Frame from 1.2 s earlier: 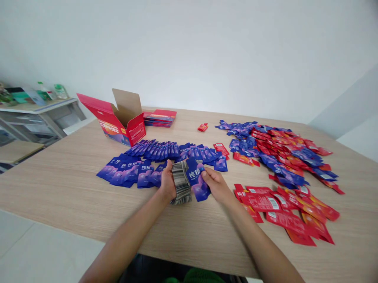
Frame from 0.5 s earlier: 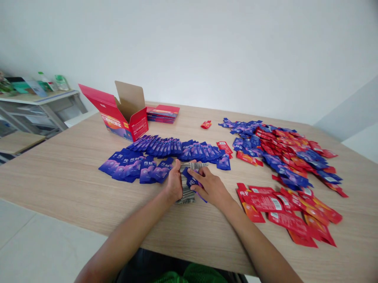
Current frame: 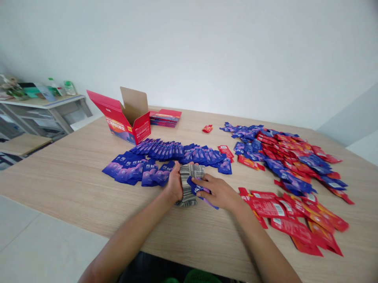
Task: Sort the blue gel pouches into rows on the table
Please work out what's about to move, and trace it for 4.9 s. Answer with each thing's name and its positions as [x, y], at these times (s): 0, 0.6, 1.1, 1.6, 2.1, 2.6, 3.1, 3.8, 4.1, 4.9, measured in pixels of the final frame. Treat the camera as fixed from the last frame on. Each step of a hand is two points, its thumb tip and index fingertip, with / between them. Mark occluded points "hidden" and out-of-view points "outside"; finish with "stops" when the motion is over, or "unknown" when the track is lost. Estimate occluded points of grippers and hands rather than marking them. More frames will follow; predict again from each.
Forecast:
blue gel pouch: [201, 191] [243, 168] [246, 170] [243, 170] [240, 169] [239, 169] [236, 170] [198, 183] [202, 182] [230, 170]
gray striped cloth: [188, 185] [204, 193] [213, 213] [209, 211] [208, 210] [207, 211] [205, 208] [197, 206] [198, 204] [205, 206]
left hand: [177, 160]/[194, 161] [194, 168]/[210, 174] [217, 194]/[217, 189] [209, 197]/[213, 191] [209, 185]/[209, 181] [212, 197]/[207, 190] [207, 193]/[200, 191] [184, 167]/[202, 172] [189, 165]/[209, 175] [194, 166]/[216, 179]
right hand: [197, 193]/[191, 180] [244, 161]/[229, 155] [252, 165]/[236, 158] unknown

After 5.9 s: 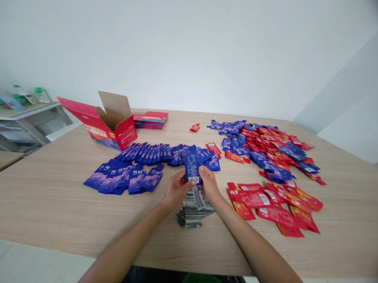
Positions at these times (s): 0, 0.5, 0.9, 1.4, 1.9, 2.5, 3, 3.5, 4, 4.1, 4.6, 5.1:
blue gel pouch: [193, 166] [193, 164] [189, 163] [189, 163] [193, 165] [193, 167] [200, 171] [199, 165] [196, 162] [196, 162] [196, 162] [189, 167]
left hand: [199, 183]/[195, 175] [195, 178]/[194, 174] [191, 176]/[189, 174] [191, 177]/[189, 175] [193, 179]/[192, 177] [192, 181]/[194, 179] [190, 176]/[200, 184] [193, 180]/[198, 181] [191, 177]/[197, 178] [191, 177]/[196, 178] [191, 177]/[196, 176] [190, 175]/[189, 165]
right hand: [201, 165]/[196, 173] [193, 171]/[196, 176] [191, 174]/[191, 174] [191, 171]/[191, 174] [200, 167]/[200, 173] [202, 168]/[196, 169] [197, 168]/[208, 159] [210, 162]/[206, 167] [203, 165]/[201, 172] [203, 165]/[201, 171] [202, 165]/[201, 171] [195, 168]/[193, 171]

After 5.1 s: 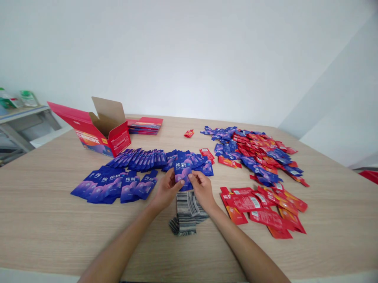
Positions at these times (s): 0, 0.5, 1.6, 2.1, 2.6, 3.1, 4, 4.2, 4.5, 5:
blue gel pouch: [183, 173] [176, 171] [150, 183] [143, 183] [149, 186] [150, 190] [154, 189] [147, 189] [136, 190] [137, 187]
left hand: [184, 181]/[183, 171] [175, 174]/[171, 163] [168, 185]/[161, 174] [152, 188]/[153, 182] [161, 186]/[160, 173] [155, 202]/[145, 192] [145, 208]/[156, 192] [141, 206]/[151, 191] [126, 203]/[131, 190] [144, 196]/[132, 186]
right hand: [189, 174]/[187, 177] [181, 183]/[180, 182] [179, 185]/[176, 183] [178, 186]/[175, 186] [174, 194]/[169, 192] [171, 203]/[160, 192] [167, 210]/[157, 197] [166, 211]/[158, 196] stops

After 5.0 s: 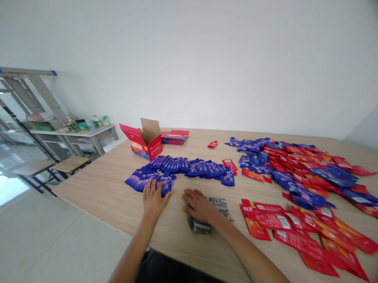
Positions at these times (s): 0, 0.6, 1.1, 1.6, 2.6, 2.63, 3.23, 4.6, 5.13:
bunch of blue gel pouches: [254, 163] [254, 163] [254, 163] [254, 163] [250, 160] [250, 160] [262, 170] [277, 195] [274, 193]
left hand: [170, 191]/[162, 182] [188, 216]/[188, 193] [225, 202]/[225, 194] [231, 200]/[228, 196] [243, 204]/[236, 198] [242, 203]/[236, 198] [237, 197]/[232, 192] [235, 195]/[230, 191] [234, 194]/[228, 191]
right hand: [185, 208]/[182, 196] [190, 191]/[189, 187] [211, 179]/[208, 177] [190, 206]/[186, 196] [238, 156]/[252, 153] [239, 157]/[252, 154] [255, 173]/[254, 169] [263, 186]/[268, 182] [261, 183]/[262, 178]

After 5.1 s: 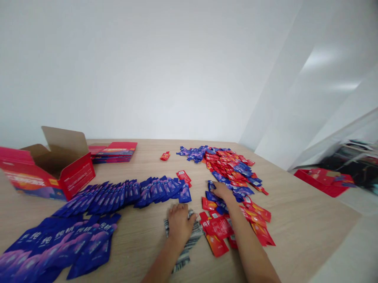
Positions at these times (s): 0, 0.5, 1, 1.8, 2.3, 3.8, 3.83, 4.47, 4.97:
gray striped cloth: [183, 237] [183, 237] [182, 237] [173, 241] [166, 244] [169, 232] [169, 232] [169, 233] [168, 224]
blue gel pouch: [213, 188] [213, 191] [198, 181] [160, 224] [160, 229] [179, 199] [179, 199] [174, 208] [163, 227]
left hand: [195, 214]/[188, 211] [188, 217]/[183, 216] [180, 220]/[174, 223] unknown
right hand: [211, 190]/[211, 185] [214, 192]/[212, 188] [196, 184]/[194, 181] [157, 233]/[157, 212] [152, 247]/[157, 217] [171, 212]/[168, 201] [171, 212]/[168, 200] [169, 220]/[164, 205] [160, 251]/[151, 229]

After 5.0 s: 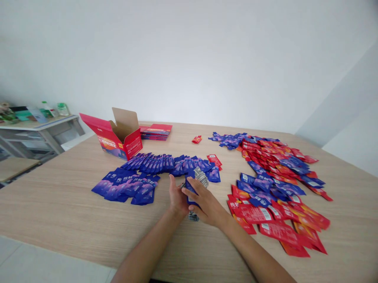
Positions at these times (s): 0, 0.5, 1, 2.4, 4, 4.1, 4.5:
gray striped cloth: [196, 193] [196, 202] [195, 197] [201, 200] [195, 189] stops
blue gel pouch: [192, 190] [198, 182] [194, 182] [203, 174] [182, 192] [183, 191] [181, 200]
left hand: [174, 175]/[195, 179] [178, 175]/[202, 177] [174, 175]/[198, 175] [198, 182]/[206, 181] [170, 174]/[190, 179] [169, 174]/[191, 177] [169, 176]/[187, 179]
right hand: [189, 207]/[183, 189] [195, 200]/[188, 188] [193, 202]/[190, 181] [202, 180]/[210, 171] [188, 203]/[182, 190] [190, 201]/[183, 190] [194, 203]/[183, 198]

